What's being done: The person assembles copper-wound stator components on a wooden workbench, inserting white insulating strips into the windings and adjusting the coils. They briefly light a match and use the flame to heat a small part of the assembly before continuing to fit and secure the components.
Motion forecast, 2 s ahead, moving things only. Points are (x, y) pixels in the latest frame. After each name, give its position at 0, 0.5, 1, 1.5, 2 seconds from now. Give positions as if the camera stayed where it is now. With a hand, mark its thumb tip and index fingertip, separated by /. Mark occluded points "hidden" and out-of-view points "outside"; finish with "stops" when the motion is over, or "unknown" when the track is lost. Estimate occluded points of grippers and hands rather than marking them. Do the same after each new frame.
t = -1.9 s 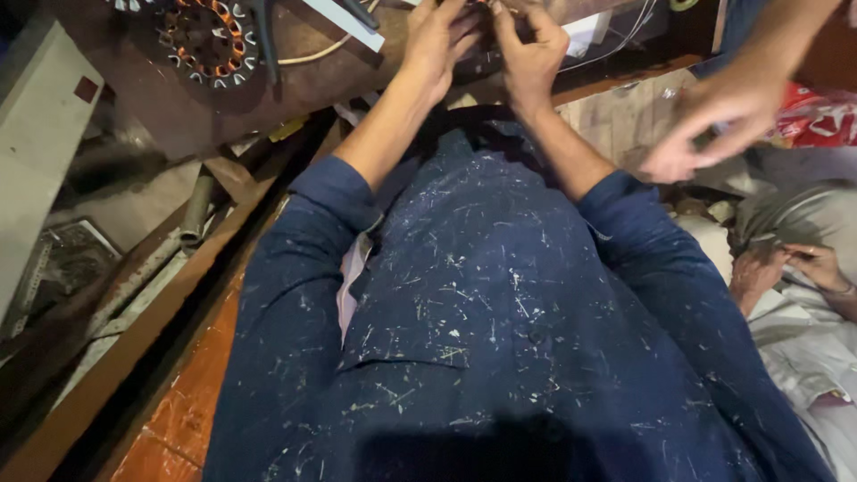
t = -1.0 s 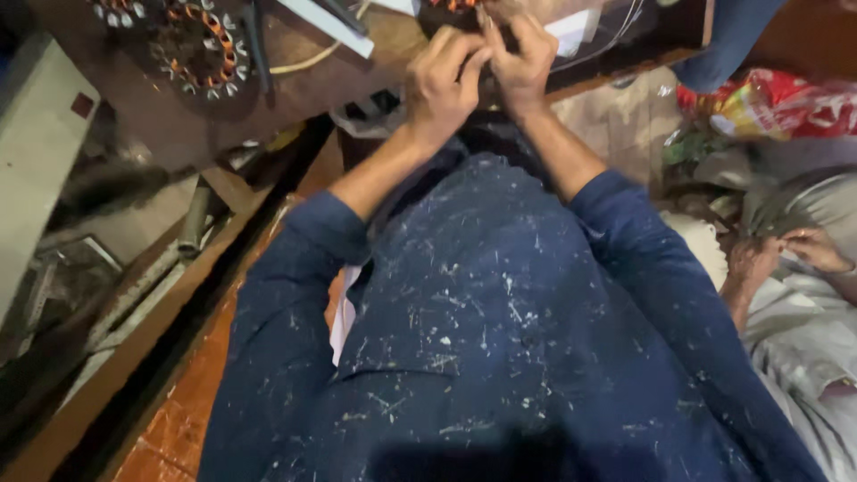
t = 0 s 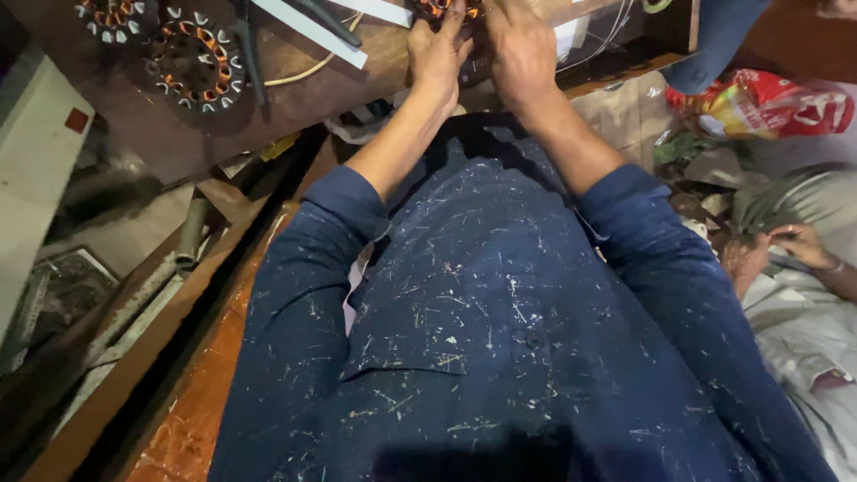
copper-wound stator with shaft: (446, 7) outside outside outside (458, 1)
left hand: (456, 6)/(456, 8) (444, 3)/(448, 18) (512, 74)/(505, 66) (488, 20)/(463, 18) outside/(460, 5)
right hand: (496, 34)/outside (551, 37)/outside (541, 73)/(533, 50) (523, 29)/(520, 12) (489, 2)/outside

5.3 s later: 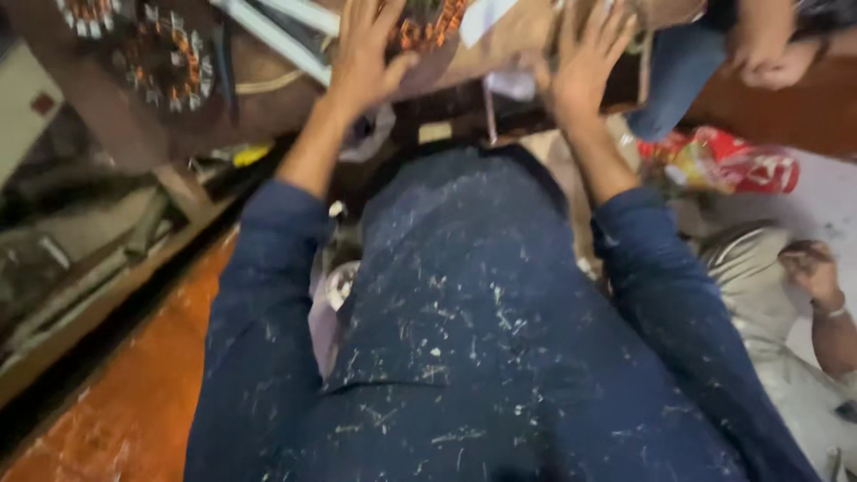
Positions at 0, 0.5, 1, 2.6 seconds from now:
copper-wound stator with shaft: hidden (416, 3) (422, 2) (432, 24)
right hand: (537, 43)/(567, 4) (474, 99)/(475, 74) (490, 14)/(490, 8) (464, 39)/(459, 15)

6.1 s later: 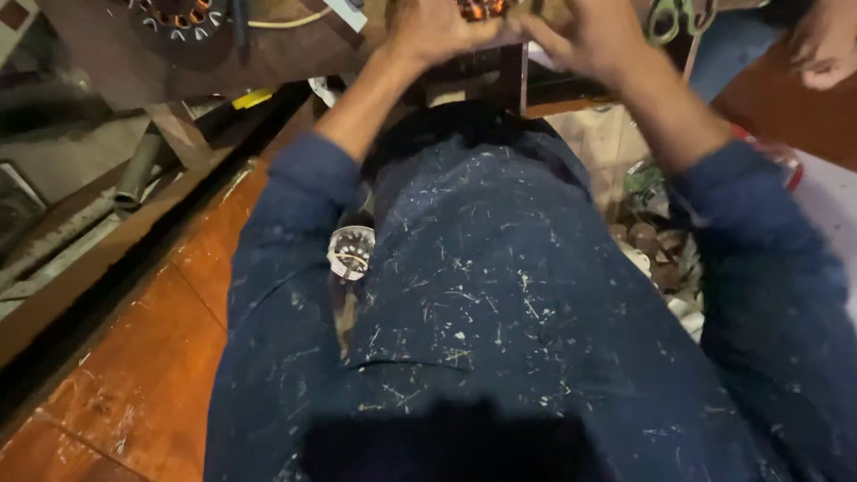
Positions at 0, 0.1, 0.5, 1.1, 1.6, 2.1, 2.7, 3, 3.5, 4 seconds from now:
copper-wound stator with shaft: hidden hidden (556, 67) (595, 146) (578, 156) (592, 161) (503, 70) (469, 9) stops

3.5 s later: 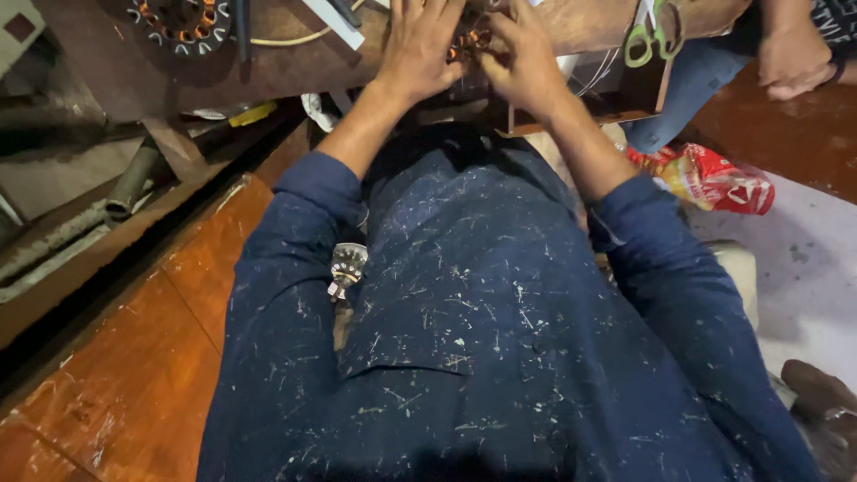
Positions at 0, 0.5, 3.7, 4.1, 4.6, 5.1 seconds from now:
copper-wound stator with shaft: (467, 29) (465, 31) (467, 45) (457, 25) (457, 25) outside
right hand: (482, 59)/(482, 24) (483, 57)/(468, 41) (468, 75)/(480, 43) (494, 93)/(492, 75) (484, 83)/(484, 68) (490, 54)/(493, 39)

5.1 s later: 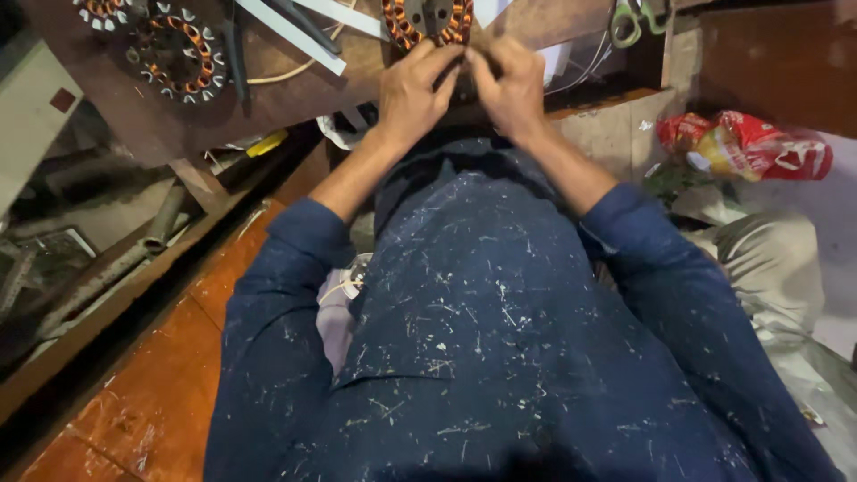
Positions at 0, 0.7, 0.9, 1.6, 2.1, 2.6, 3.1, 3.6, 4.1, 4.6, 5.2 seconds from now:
copper-wound stator with shaft: (427, 16) (428, 3) (432, 2) outside outside (425, 11) (424, 2) (424, 7) (430, 13) stops
wooden drawer: (589, 70) (589, 70) (589, 70) (589, 70) (589, 70) (589, 70) (589, 70) (589, 70) (584, 80) (578, 80) (566, 115)
left hand: (456, 68)/(459, 54) (450, 85)/(455, 70) (424, 69)/(429, 21) (420, 74)/(429, 72) (446, 53)/(451, 41) (441, 70)/(445, 54) (434, 67)/(439, 55) (441, 60)/(440, 35) (387, 128)/(350, 92) (406, 159)/(384, 133) (428, 234)/(422, 230)
right hand: (470, 63)/(470, 49) (455, 81)/(449, 38) (441, 91)/(430, 48) (426, 77)/(425, 39) (454, 72)/(461, 29) (458, 64)/(453, 47) (455, 60)/(452, 39) (445, 61)/(449, 49) (582, 105)/(578, 111) (567, 112)/(562, 109) (562, 185)/(554, 191)

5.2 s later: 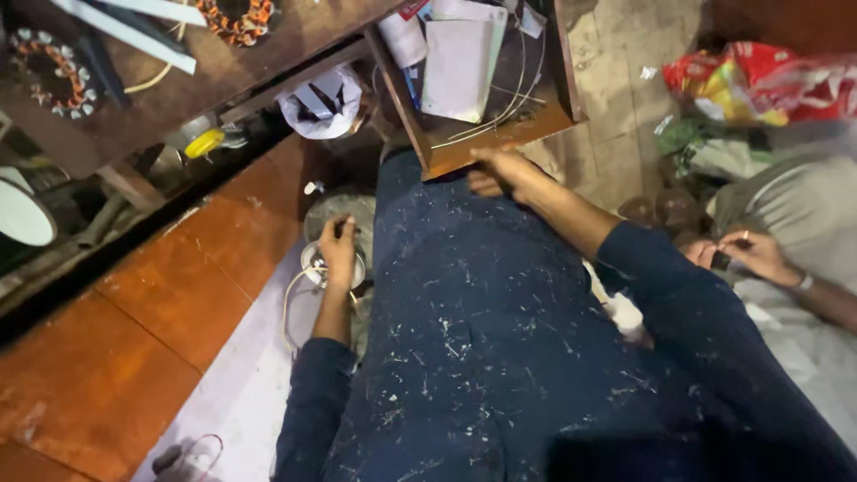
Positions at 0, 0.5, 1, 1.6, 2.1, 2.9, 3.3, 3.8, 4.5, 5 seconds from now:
wooden drawer: (475, 78) (471, 79) (478, 78) (443, 3) hidden hidden hidden hidden hidden hidden
small matchbox: (532, 21) (523, 79) (515, 133) (482, 19) (483, 67) (535, 176) (520, 174) (524, 195) (539, 212) (547, 208)
left hand: (353, 218)/(350, 214) (348, 237)/(343, 235) (408, 173)/(417, 182) (394, 49)/(426, 44) (465, 61)/(486, 50) (546, 148)/(543, 155) (539, 150)/(535, 157) (538, 167)/(536, 172) (552, 194)/(553, 190) (541, 204)/(551, 186)
right hand: (480, 155)/(475, 162) (506, 59)/(520, 39) (511, 117)/(519, 99) (488, 5)/outside (460, 103)/(481, 76) (515, 202)/(538, 192) (502, 198)/(528, 188) (514, 229)/(536, 220) (528, 245)/(552, 237) (529, 244)/(540, 238)

